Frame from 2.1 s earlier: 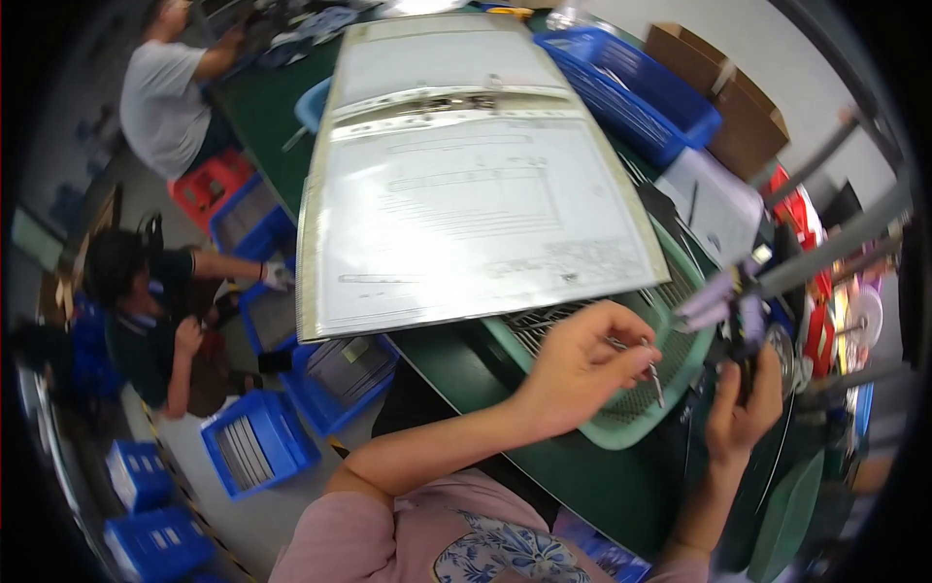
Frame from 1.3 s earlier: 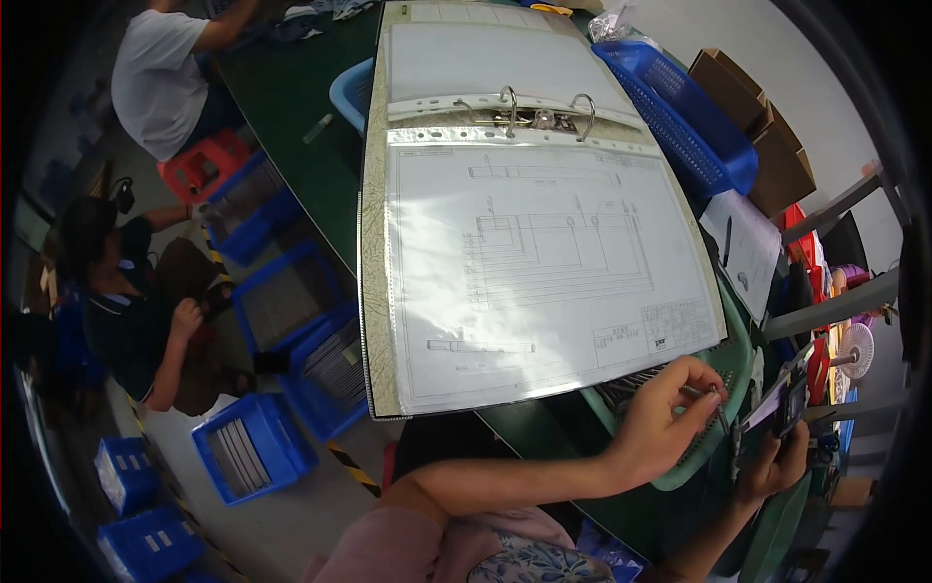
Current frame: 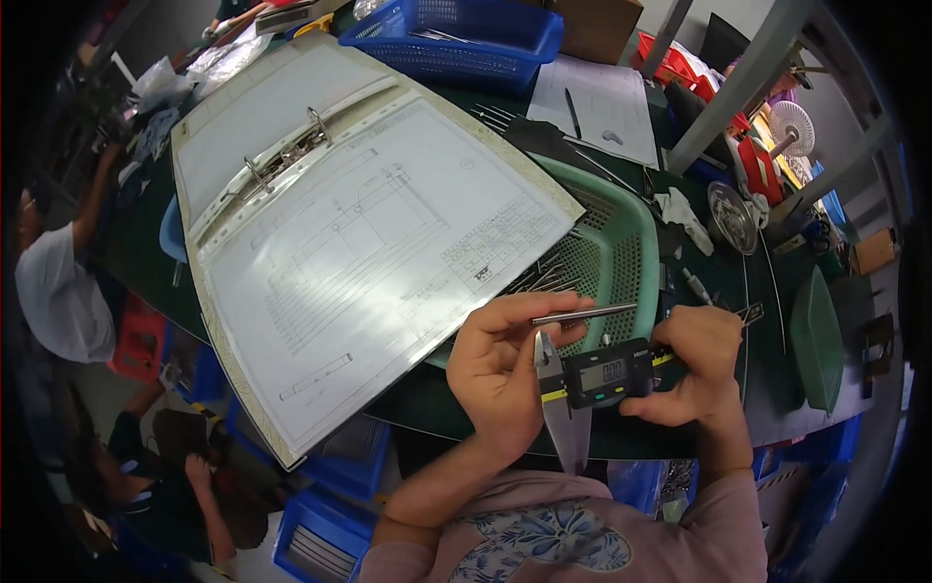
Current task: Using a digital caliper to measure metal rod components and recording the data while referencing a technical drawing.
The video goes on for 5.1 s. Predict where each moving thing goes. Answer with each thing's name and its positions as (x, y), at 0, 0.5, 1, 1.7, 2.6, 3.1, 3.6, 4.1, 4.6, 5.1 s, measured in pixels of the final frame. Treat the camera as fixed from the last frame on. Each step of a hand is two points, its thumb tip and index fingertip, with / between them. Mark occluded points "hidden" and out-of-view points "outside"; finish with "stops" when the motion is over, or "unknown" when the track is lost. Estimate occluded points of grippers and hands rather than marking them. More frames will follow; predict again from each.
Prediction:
digital caliper: (609, 375) (593, 373) (583, 380) (574, 381) (631, 354) (631, 353) (652, 335) (660, 274) (648, 243) (609, 275)
left hand: (549, 327)/(545, 301) (553, 332)/(539, 305) (550, 331)/(531, 306) (548, 329)/(523, 304) (572, 327)/(562, 296) (576, 329)/(566, 297) (581, 324)/(572, 286) (616, 329)/(618, 292) (608, 340)/(595, 310) (565, 310)/(579, 286)
right hand: (617, 403)/(664, 348) (613, 405)/(660, 354) (627, 401)/(647, 356) (627, 398)/(645, 358) (644, 384)/(663, 341) (646, 382)/(666, 339) (652, 374)/(680, 328) (648, 313)/(659, 306) (650, 291)/(659, 297) (644, 316)/(641, 302)

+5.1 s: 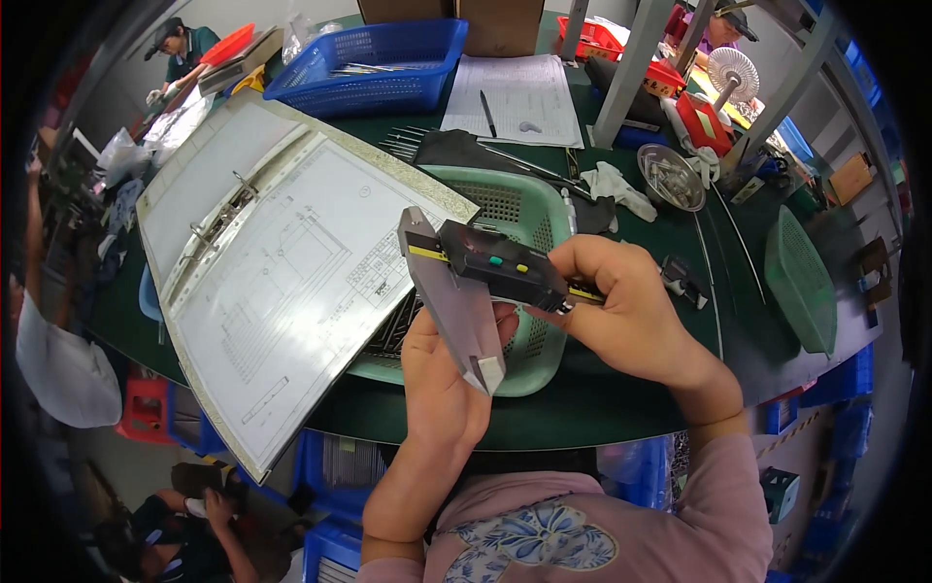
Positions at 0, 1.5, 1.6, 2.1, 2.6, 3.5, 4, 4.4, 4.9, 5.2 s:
digital caliper: (502, 267) (619, 273) (606, 249) (630, 360) (615, 339) (605, 356) (593, 360) (619, 335) (593, 315) (588, 327)
short steel rod: hidden (445, 312) (470, 312) (451, 344) (443, 363) (455, 382) (451, 380) (472, 359) (505, 324) (507, 320)
left hand: (461, 310)/(477, 284) (448, 306)/(444, 303) (476, 320)/(465, 307) (468, 342)/(466, 321) (475, 366)/(472, 347) (490, 383)/(486, 367) (486, 384)/(480, 364) (502, 360)/(500, 349) (551, 330)/(543, 319) (548, 324)/(546, 312)
right hand: (548, 301)/(545, 287) (638, 309)/(654, 253) (627, 300)/(638, 253) (665, 343)/(670, 283) (647, 348)/(641, 285) (635, 356)/(656, 305) (635, 356)/(659, 311) (634, 344)/(660, 292) (595, 331)/(600, 293) (594, 323)/(596, 304)

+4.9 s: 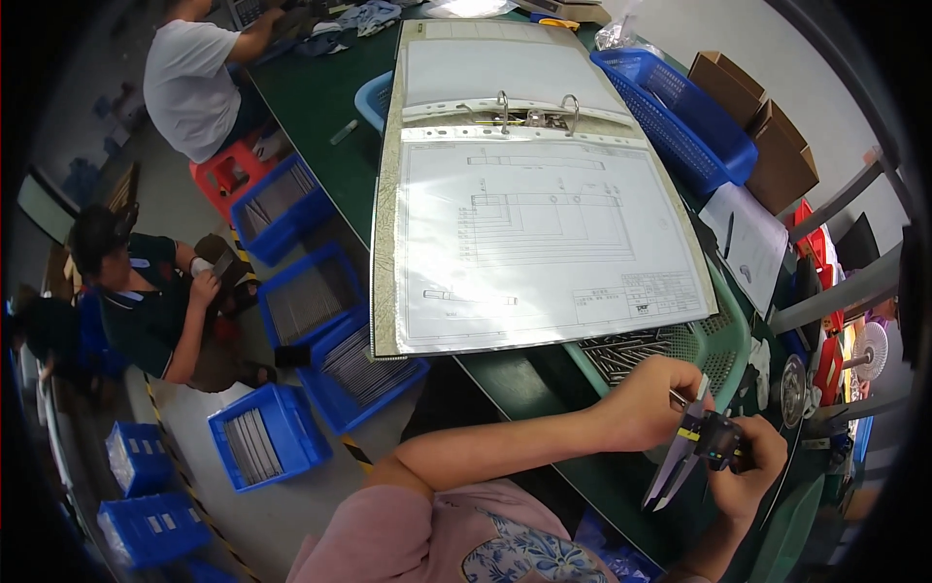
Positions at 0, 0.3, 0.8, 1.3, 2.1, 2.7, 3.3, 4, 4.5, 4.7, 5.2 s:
digital caliper: (717, 439) (707, 443) (730, 407) (768, 407) (758, 392) (749, 390) (737, 386) (764, 398) (769, 395) (778, 393) (716, 438)
short steel rod: (680, 399) (680, 398) (694, 362) (690, 362) (674, 363) (659, 364) (655, 366) (683, 376) (684, 371) (684, 370) (658, 358)
left hand: (706, 428)/(703, 417) (705, 423)/(705, 414) (703, 392)/(711, 376) (700, 379)/(702, 366) unknown
right hand: (710, 449)/(731, 429) (713, 444)/(724, 433) (724, 417)/(735, 410) (751, 412)/(767, 418) (751, 425)/(785, 393) (746, 424)/(778, 406) (739, 423)/(771, 419) (760, 429)/(783, 419) (761, 422)/(784, 409) (768, 428)/(792, 407) (719, 460)/(747, 433)

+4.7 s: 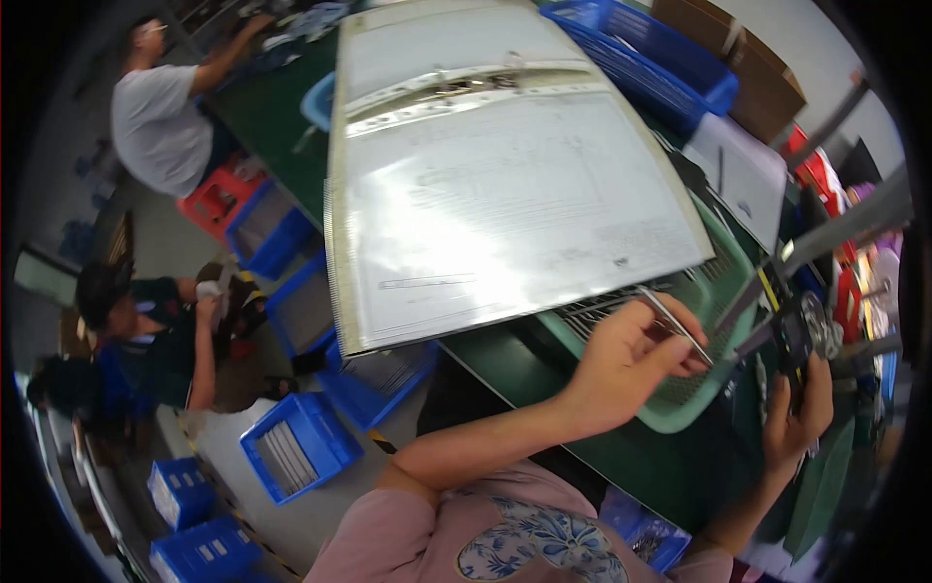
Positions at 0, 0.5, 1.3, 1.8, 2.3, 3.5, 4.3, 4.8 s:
digital caliper: (791, 335) (727, 393) (719, 397) (710, 398) (734, 399) (707, 381) stops
short steel rod: (676, 325) (642, 316) (641, 324) (631, 326) (663, 328) (626, 306) (631, 319) (626, 316)
left hand: (684, 342)/(691, 324) (658, 334)/(666, 309) (656, 344)/(666, 320) (653, 347)/(662, 325) (676, 351)/(686, 329) (646, 321)/(652, 305) (652, 335)/(658, 316) (649, 336)/(652, 313)
right hand: (784, 375)/(807, 350) (732, 416)/(761, 384) (730, 421)/(755, 378) (723, 416)/(753, 382) (732, 416)/(762, 379) (726, 409)/(753, 370) stops

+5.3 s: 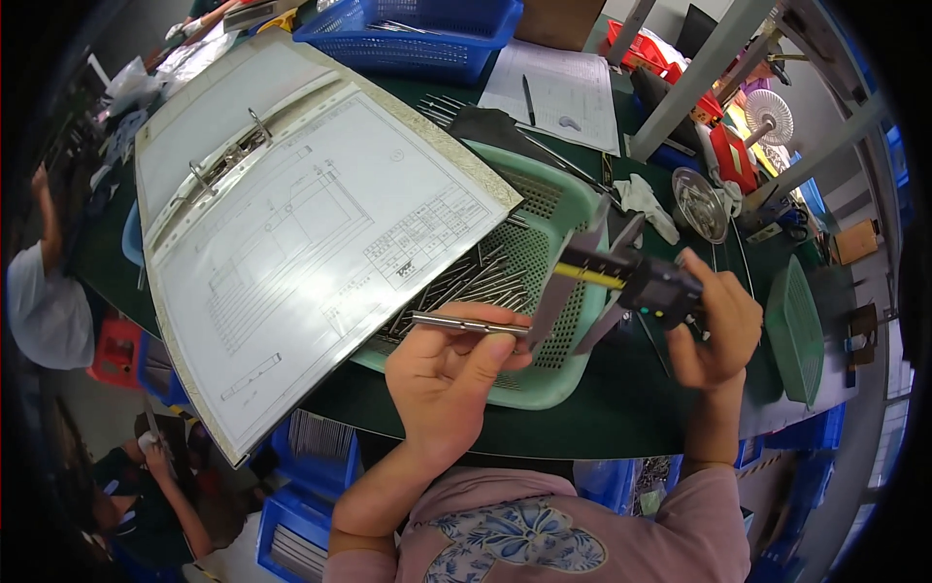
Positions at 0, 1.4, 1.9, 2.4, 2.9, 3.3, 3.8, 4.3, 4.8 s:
digital caliper: (660, 290) (653, 289) (646, 287) (625, 282) (623, 275) (663, 253) (683, 237) (621, 269) (618, 276)
short steel rod: (472, 324) (486, 331) (480, 330) (474, 331) (479, 320) (523, 300) (577, 255) (483, 310) (478, 320)
left hand: (499, 337)/(501, 308) (505, 347)/(500, 317) (502, 344)/(497, 318) (492, 343)/(487, 312) (491, 334)/(476, 291) (529, 336)/(496, 300) (521, 308)/(526, 314) (492, 329)/(476, 291) (488, 330)/(475, 299)
right hand: (664, 317)/(686, 251) (659, 311)/(705, 231) (654, 310)/(701, 231) (630, 315)/(680, 221) (630, 310)/(681, 222) (665, 288)/(703, 214) (689, 270)/(721, 202) (628, 304)/(674, 219) (627, 309)/(672, 221)

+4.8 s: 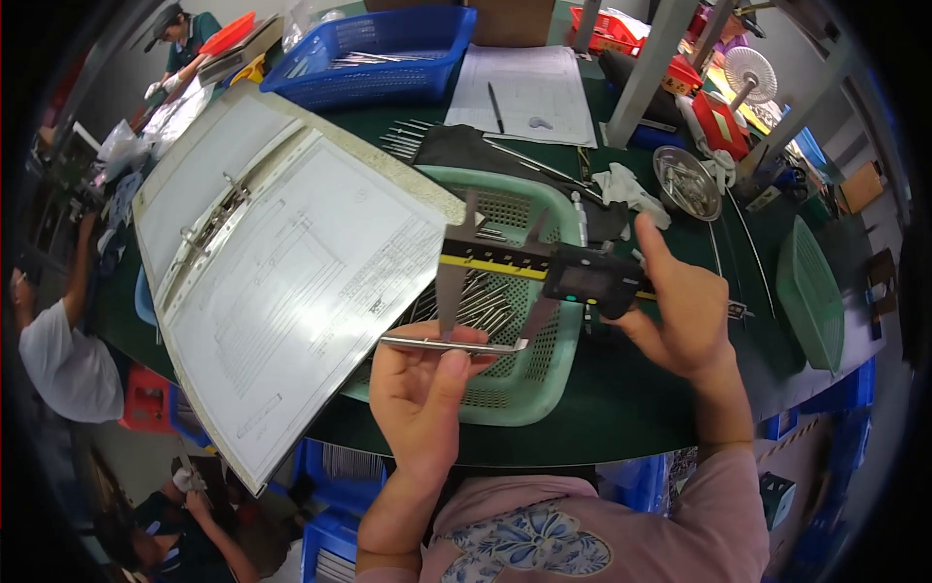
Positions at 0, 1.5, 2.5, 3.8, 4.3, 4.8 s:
digital caliper: (593, 280) (648, 239) (650, 221) (642, 240) (603, 265) (629, 248)
short steel rod: (450, 345) (499, 319) (555, 260) (537, 285) (468, 323) (522, 291)
left hand: (459, 354)/(447, 325) (509, 335)/(495, 310) (385, 348)/(331, 339) (310, 403)/(273, 409) (284, 407)/(265, 421) (307, 402)/(279, 415)
right hand: (610, 312)/(640, 214) (669, 273)/(670, 194) (670, 259)/(675, 185) (656, 275)/(666, 192) (617, 297)/(643, 208) (644, 284)/(654, 203)

